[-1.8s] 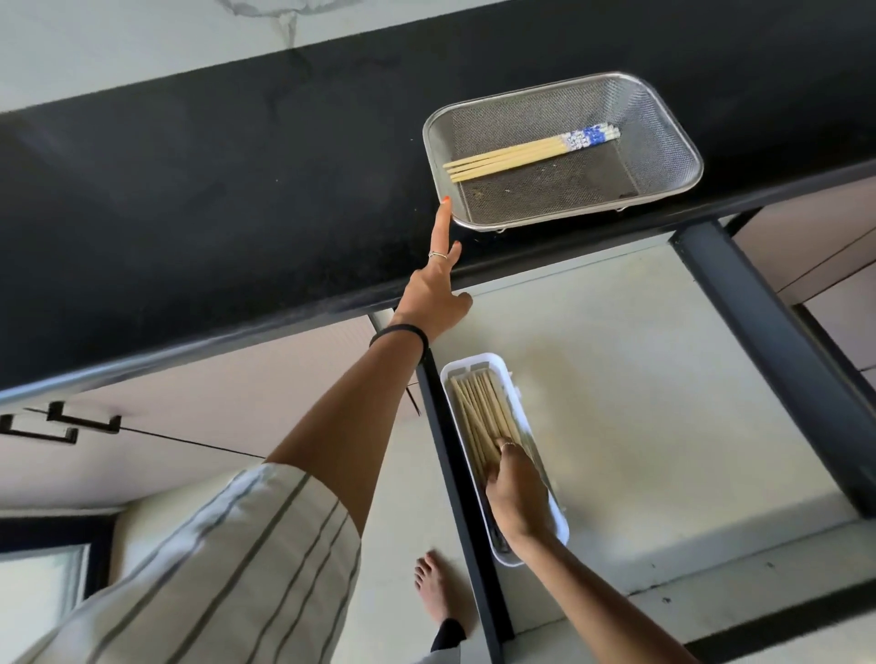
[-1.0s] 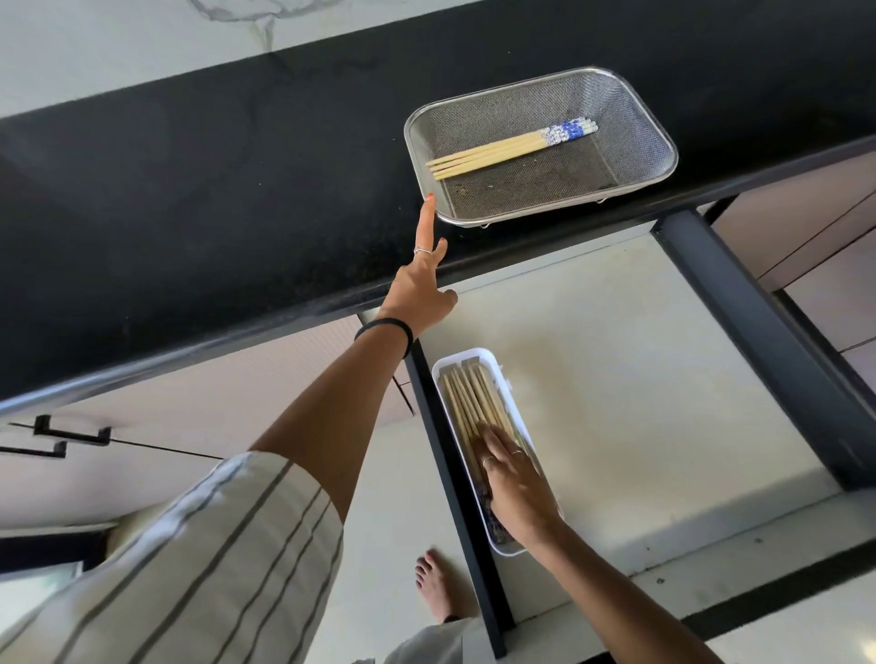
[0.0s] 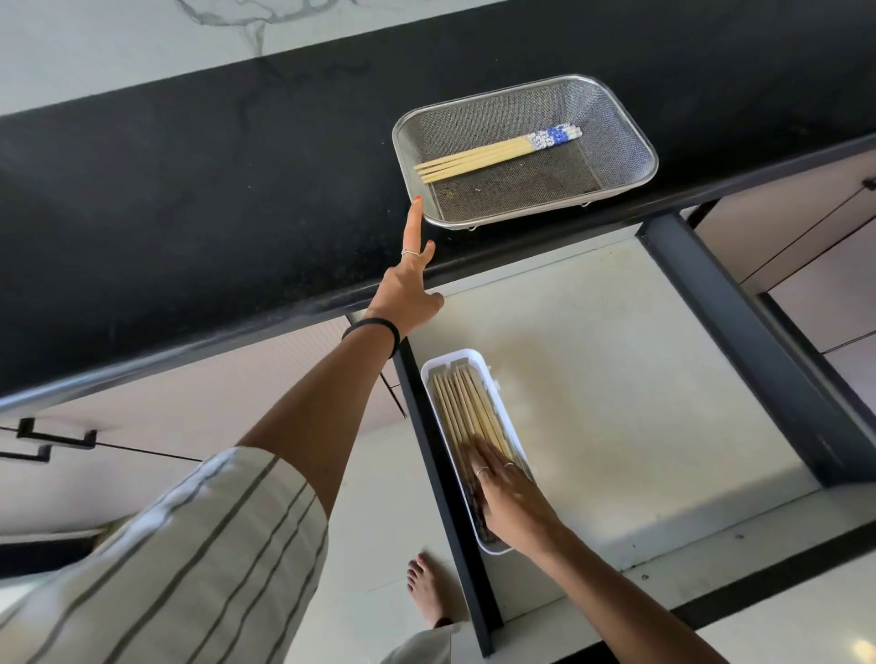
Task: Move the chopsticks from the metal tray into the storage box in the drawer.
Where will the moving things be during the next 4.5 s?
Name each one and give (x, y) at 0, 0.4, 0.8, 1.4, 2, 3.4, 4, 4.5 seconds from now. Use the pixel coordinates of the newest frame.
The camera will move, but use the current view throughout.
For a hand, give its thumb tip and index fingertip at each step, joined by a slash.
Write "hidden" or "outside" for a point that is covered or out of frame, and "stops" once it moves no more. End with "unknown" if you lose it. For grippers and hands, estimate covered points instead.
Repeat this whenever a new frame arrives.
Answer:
right hand: (492, 484)/(467, 436) (486, 487)/(461, 441) (485, 490)/(460, 442) (488, 490)/(465, 466) (490, 484)/(476, 437) (493, 473)/(473, 428) (539, 155)/(530, 111) (529, 157)/(509, 146)

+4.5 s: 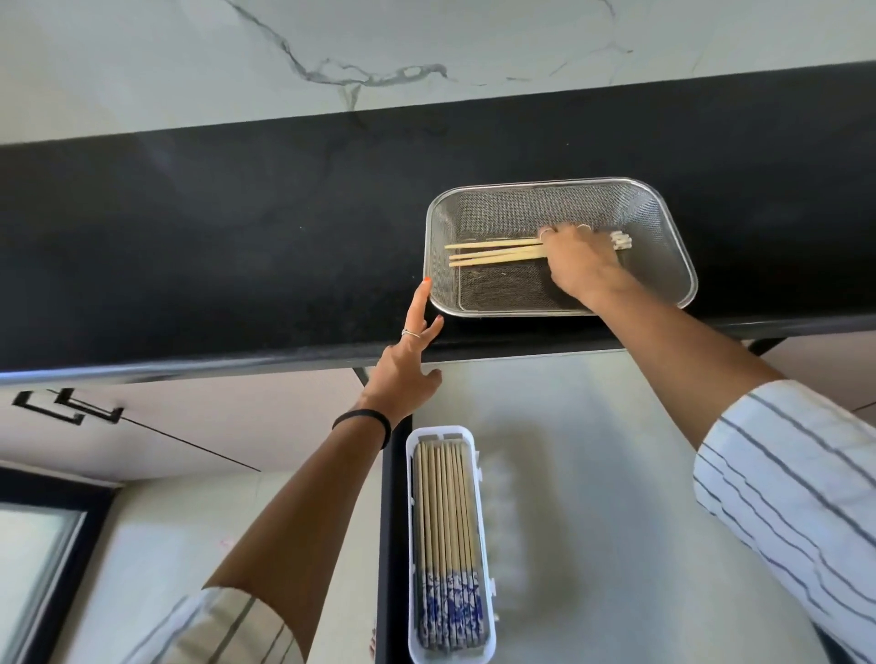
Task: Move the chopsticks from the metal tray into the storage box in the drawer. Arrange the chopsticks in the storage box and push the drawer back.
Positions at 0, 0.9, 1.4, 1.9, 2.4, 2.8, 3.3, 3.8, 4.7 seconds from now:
bunch of wooden chopsticks with blue-white ends: (537, 249) (535, 307) (446, 550) (457, 523) (449, 512) hidden hidden hidden hidden
left hand: (430, 371)/(423, 279) (439, 377)/(425, 279) (434, 377)/(423, 275) (432, 379)/(436, 283) (427, 380)/(429, 276) (429, 377)/(430, 279) (419, 491)/(413, 416) (437, 643)/(412, 515) (433, 647)/(411, 524)
right hand: (565, 252)/(548, 237) (516, 342)/(499, 341) (443, 556)/(440, 556) (464, 545)/(459, 525) (453, 581)/(453, 557) (456, 601)/(463, 580) (456, 600)/(459, 535) (441, 595)/(459, 528) (445, 495)/(464, 457)

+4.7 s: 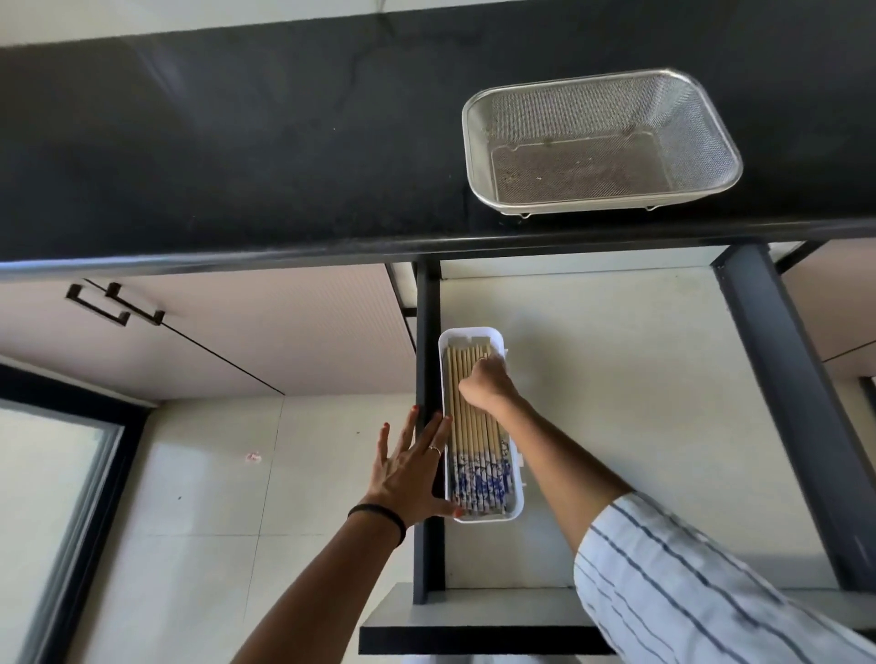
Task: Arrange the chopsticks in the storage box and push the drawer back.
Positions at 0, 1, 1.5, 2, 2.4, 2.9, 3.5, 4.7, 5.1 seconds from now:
right hand: (474, 389)/(490, 360) (469, 451)/(486, 410) (473, 451)/(488, 404) (471, 398)/(486, 368) (471, 412)/(482, 397) (469, 415)/(477, 386) (456, 505)/(466, 475) (467, 453)/(479, 411) (457, 467)/(469, 422)

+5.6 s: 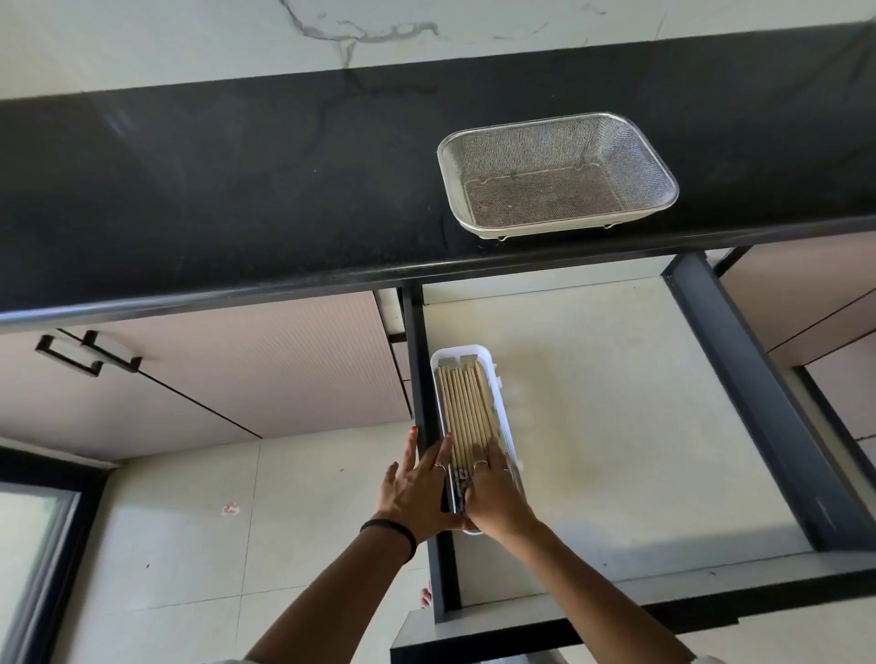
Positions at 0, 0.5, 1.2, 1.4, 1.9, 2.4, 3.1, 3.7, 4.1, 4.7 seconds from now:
kitchen drawer with dark sides: (602, 444) (602, 444) (602, 444) (602, 444) (602, 444) (617, 435) (606, 407) (586, 350) (576, 338) (559, 312)
left hand: (477, 523)/(446, 429) (475, 523)/(447, 429) (471, 513)/(447, 428) (486, 510)/(446, 439) (560, 554)/(505, 500) (643, 608)/(587, 535) (635, 567)/(590, 493) (595, 438)/(562, 379) (570, 380)/(550, 326) (527, 317)/(565, 271)
right hand: (470, 478)/(479, 434) (458, 503)/(467, 445) (490, 498)/(471, 466) (524, 499)/(496, 471) (647, 559)/(617, 532) (683, 607)/(666, 565) (660, 561)/(651, 511) (612, 431)/(612, 402) (610, 378)/(629, 341) (604, 330)/(628, 302)

